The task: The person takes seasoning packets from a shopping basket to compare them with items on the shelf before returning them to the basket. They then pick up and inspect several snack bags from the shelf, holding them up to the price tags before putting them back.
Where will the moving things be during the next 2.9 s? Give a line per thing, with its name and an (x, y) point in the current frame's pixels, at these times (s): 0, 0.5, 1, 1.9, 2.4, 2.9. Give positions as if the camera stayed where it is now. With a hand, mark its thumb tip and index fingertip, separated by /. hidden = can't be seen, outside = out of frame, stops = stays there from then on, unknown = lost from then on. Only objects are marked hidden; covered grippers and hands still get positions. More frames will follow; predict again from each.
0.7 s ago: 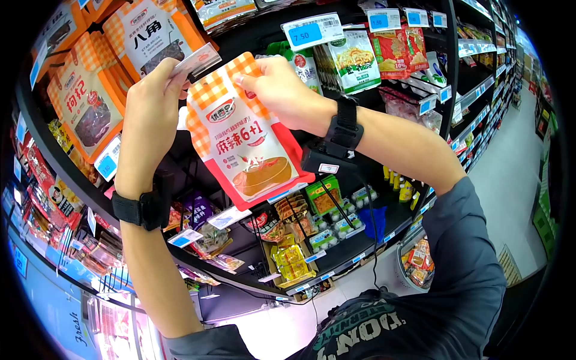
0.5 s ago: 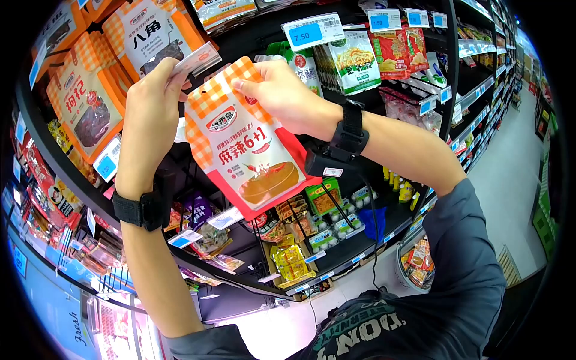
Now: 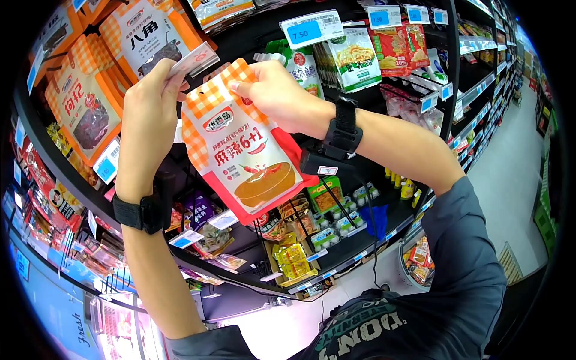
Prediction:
red and orange checkered seasoning pouch: (239, 144) (239, 140) (240, 139) (232, 112) (230, 107) (268, 107)
flip-up price tag holder: (193, 61) (192, 62) (193, 60) (196, 63) (195, 65) (211, 84)
left hand: (180, 70)/(176, 76) (181, 71)/(179, 75) (183, 68)/(178, 71) (180, 75)/(178, 72) (182, 75)/(181, 70) (197, 100)/(193, 72)
right hand: (229, 81)/(227, 89) (230, 84)/(230, 90) (229, 80)/(229, 86) (228, 91)/(230, 84) (240, 95)/(243, 92) (393, 223)/(374, 181)

